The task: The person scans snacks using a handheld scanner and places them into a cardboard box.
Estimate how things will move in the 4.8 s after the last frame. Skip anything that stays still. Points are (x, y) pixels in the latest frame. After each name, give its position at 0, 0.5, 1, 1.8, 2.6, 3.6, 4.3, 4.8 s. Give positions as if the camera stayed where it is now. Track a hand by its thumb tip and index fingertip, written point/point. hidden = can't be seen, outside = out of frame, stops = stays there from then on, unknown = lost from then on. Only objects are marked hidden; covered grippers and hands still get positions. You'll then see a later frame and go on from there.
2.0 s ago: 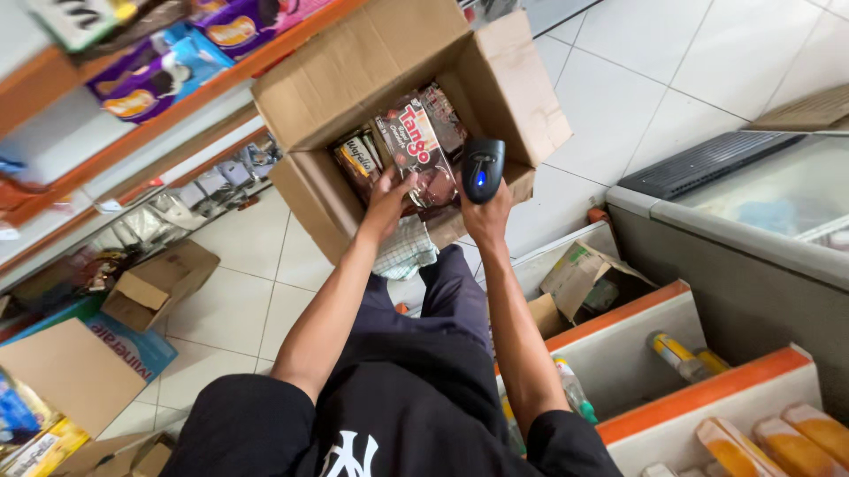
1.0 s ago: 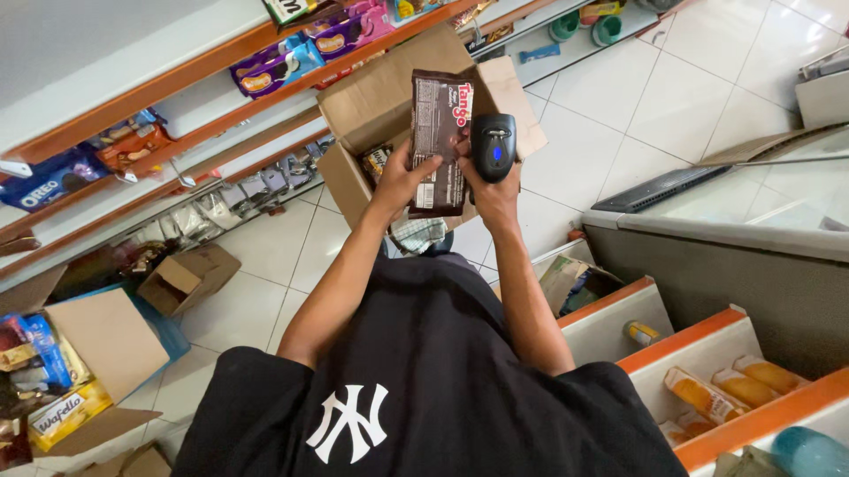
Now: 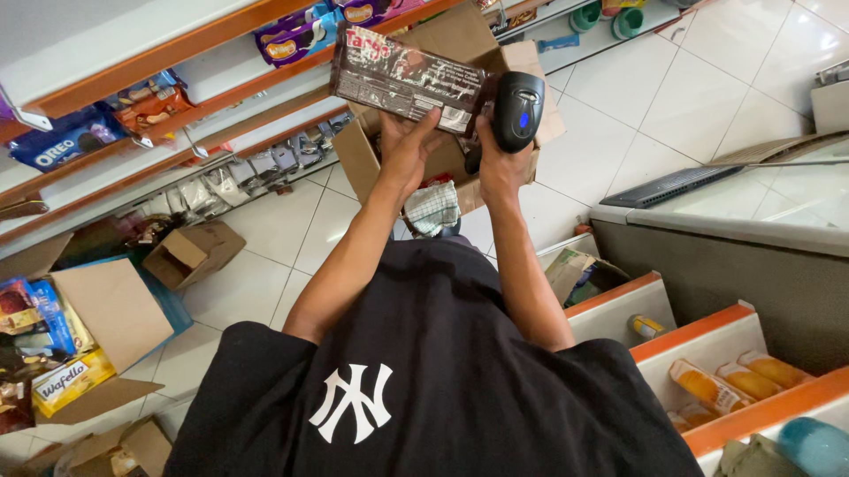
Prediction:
black handheld barcode scanner: (517, 110) (469, 149) (469, 143) (447, 103) (429, 81) outside outside (496, 103)
brown Tango wafer pack: (409, 80) (398, 76) (392, 83) (367, 97) (349, 64) outside outside outside
left hand: (435, 114)/(404, 84) (427, 103)/(420, 87) (421, 107)/(410, 90) (364, 106)/(315, 72) (343, 115)/(305, 71) outside outside (422, 100)/(426, 91)
right hand: (480, 120)/(492, 113) (439, 164)/(443, 175) (439, 160)/(443, 162) (412, 138)/(419, 101) (399, 110)/(408, 75) outside outside (474, 100)/(477, 90)

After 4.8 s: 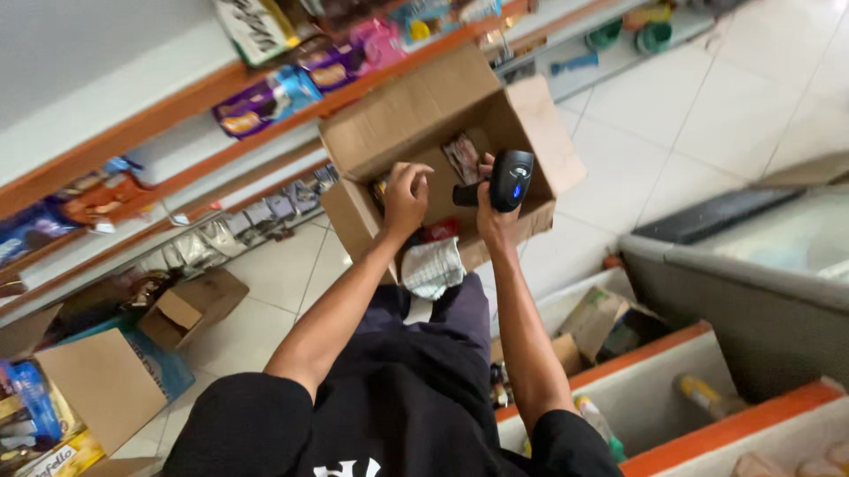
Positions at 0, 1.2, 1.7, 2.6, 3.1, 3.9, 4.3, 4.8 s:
black handheld barcode scanner: (508, 180) (512, 207) (513, 210) (485, 245) (428, 270) (454, 269) (490, 267) (423, 306)
brown Tango wafer pack: (463, 158) (457, 170) (460, 170) (440, 237) (374, 271) (331, 247) (355, 246) (351, 228)
left hand: (426, 178)/(430, 169) (458, 185)/(445, 183) (459, 176)/(451, 176) (434, 226)/(430, 201) (375, 277)/(384, 239) (338, 264)/(328, 234) (360, 265)/(349, 241) (362, 249)/(353, 225)
right hand: (483, 179)/(486, 166) (497, 205)/(487, 207) (495, 208)/(487, 210) (449, 260)/(470, 238) (400, 288)/(408, 270) (414, 285)/(429, 271) (447, 276)/(459, 265) (391, 324)/(397, 323)

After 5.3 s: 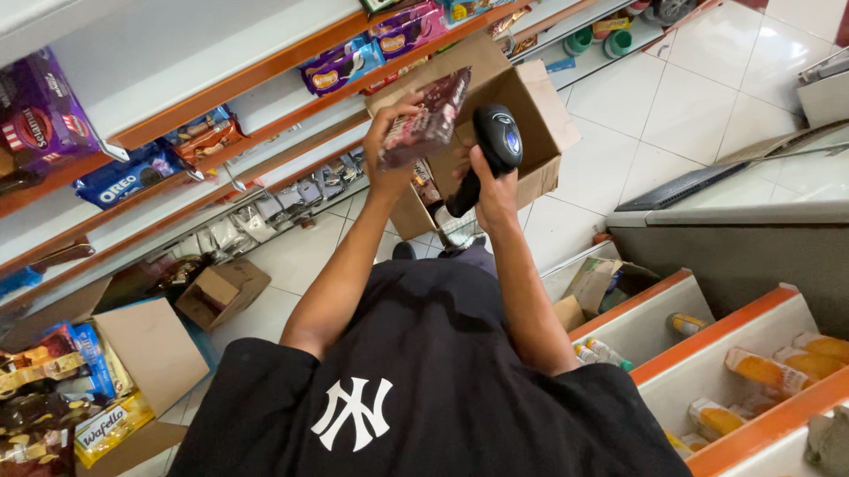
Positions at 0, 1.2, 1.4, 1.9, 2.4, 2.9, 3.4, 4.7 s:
black handheld barcode scanner: (496, 140) outside outside outside (522, 157) (502, 162) (496, 162) (509, 128)
brown Tango wafer pack: (423, 118) outside outside outside stops
red Good Time cookie pack: (457, 188) (457, 188) (457, 188) (457, 188) (457, 188) (457, 188) (460, 190) (477, 148)
left hand: (428, 128)/(410, 106) outside outside outside (444, 152)/(451, 145) (443, 204)/(443, 195) (441, 201)/(440, 204) (473, 154)/(455, 126)
right hand: (474, 150)/(472, 139) outside outside outside (506, 159)/(506, 160) (490, 169)/(490, 171) (486, 170)/(486, 171) (480, 161)/(484, 137)

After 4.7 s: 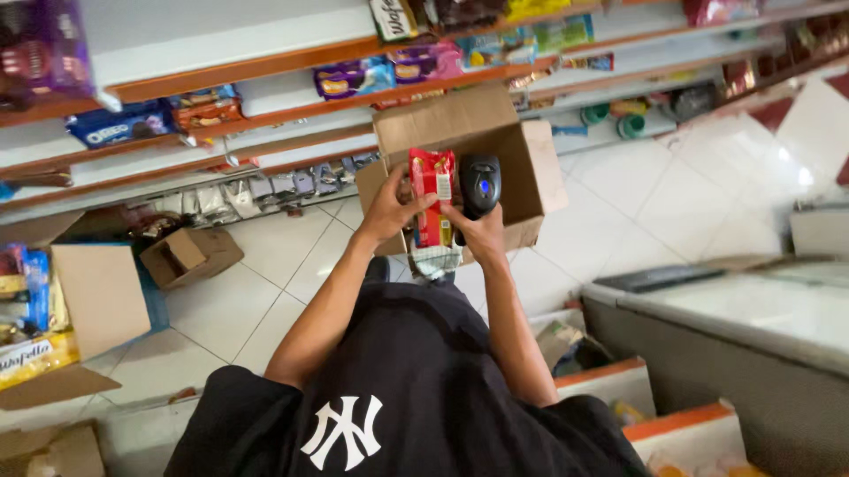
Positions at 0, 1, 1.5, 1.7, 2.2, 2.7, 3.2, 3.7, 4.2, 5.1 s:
black handheld barcode scanner: (479, 184) (425, 197) (474, 181) (498, 148) (497, 148) (510, 47) outside outside outside outside
red Good Time cookie pack: (431, 197) (380, 150) (406, 168) (429, 157) (448, 127) (395, 104) outside outside outside outside
left hand: (436, 199)/(428, 167) (383, 167)/(358, 152) (425, 183)/(383, 169) (444, 195)/(434, 184) (445, 195)/(414, 155) (374, 153)/(334, 114) outside outside outside outside
right hand: (443, 208)/(453, 186) (409, 224)/(409, 223) (453, 203)/(446, 188) (481, 170)/(481, 146) (460, 178)/(473, 143) (460, 75)/(469, 38) outside outside outside outside

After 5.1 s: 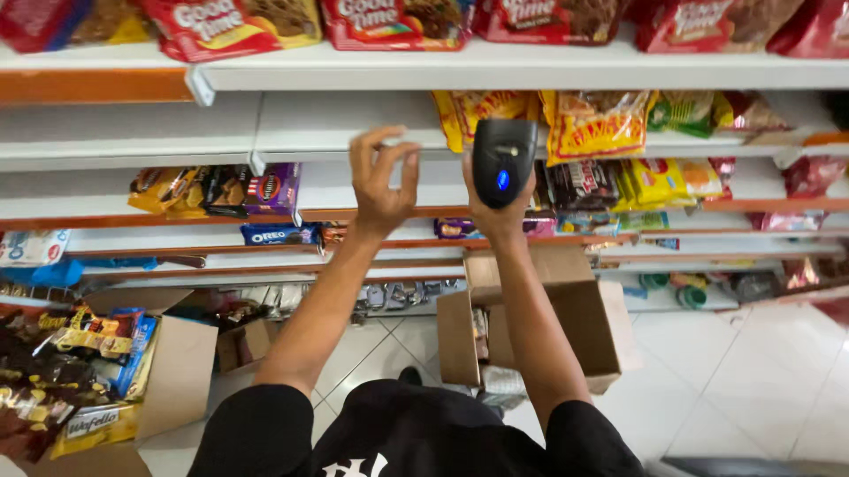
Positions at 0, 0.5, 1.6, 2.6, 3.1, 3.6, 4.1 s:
black handheld barcode scanner: (503, 162) (548, 361) (527, 346) (541, 353) (564, 364) (567, 370) (579, 358)
bunch of brown Wafello wafer packs: (480, 333) (480, 333) (463, 327) (515, 331) (539, 338) (537, 348) (533, 342)
left hand: (416, 151)/(415, 146) (505, 349)/(502, 349) (467, 337)/(449, 329) (500, 338)/(498, 332) (528, 347)/(528, 322) (530, 357)/(534, 354) (529, 351)/(532, 323)
right hand: (466, 157)/(488, 142) (529, 359)/(529, 368) (516, 346)/(510, 347) (529, 350)/(524, 350) (543, 358)/(544, 358) (541, 367)/(548, 362) (542, 357)/(555, 351)

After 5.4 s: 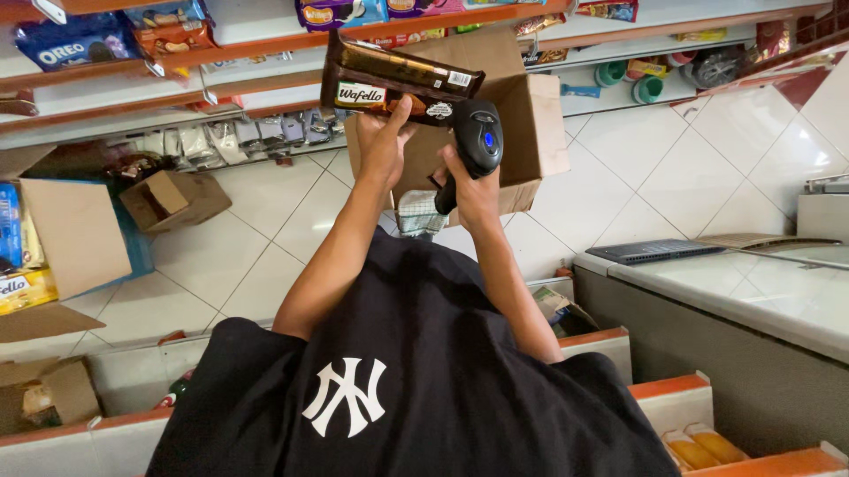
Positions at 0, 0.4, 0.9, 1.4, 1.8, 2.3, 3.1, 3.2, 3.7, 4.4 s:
black handheld barcode scanner: (476, 138) (495, 112) (488, 55) (477, 1) outside outside (491, 187) (486, 187) (456, 181) (481, 181)
bunch of brown Wafello wafer packs: (401, 85) (426, 105) (418, 29) outside outside outside outside hidden hidden hidden
single brown Wafello wafer pack: hidden hidden (449, 176) (449, 176) (449, 176) (449, 176) (449, 176) (449, 176) (442, 168) (451, 155)
left hand: (406, 104)/(391, 91) (417, 117)/(408, 107) (390, 80)/(378, 33) (391, 28)/(385, 1) outside outside (434, 163)/(433, 167) (432, 171)/(428, 171) (437, 180)/(425, 168) (439, 164)/(433, 155)
right hand: (447, 153)/(451, 147) (481, 129)/(485, 110) (454, 76)/(466, 52) (445, 9)/outside (441, 2)/outside outside (472, 179)/(485, 170) (469, 180)/(490, 167) (454, 174)/(468, 158) (458, 173)/(471, 167)

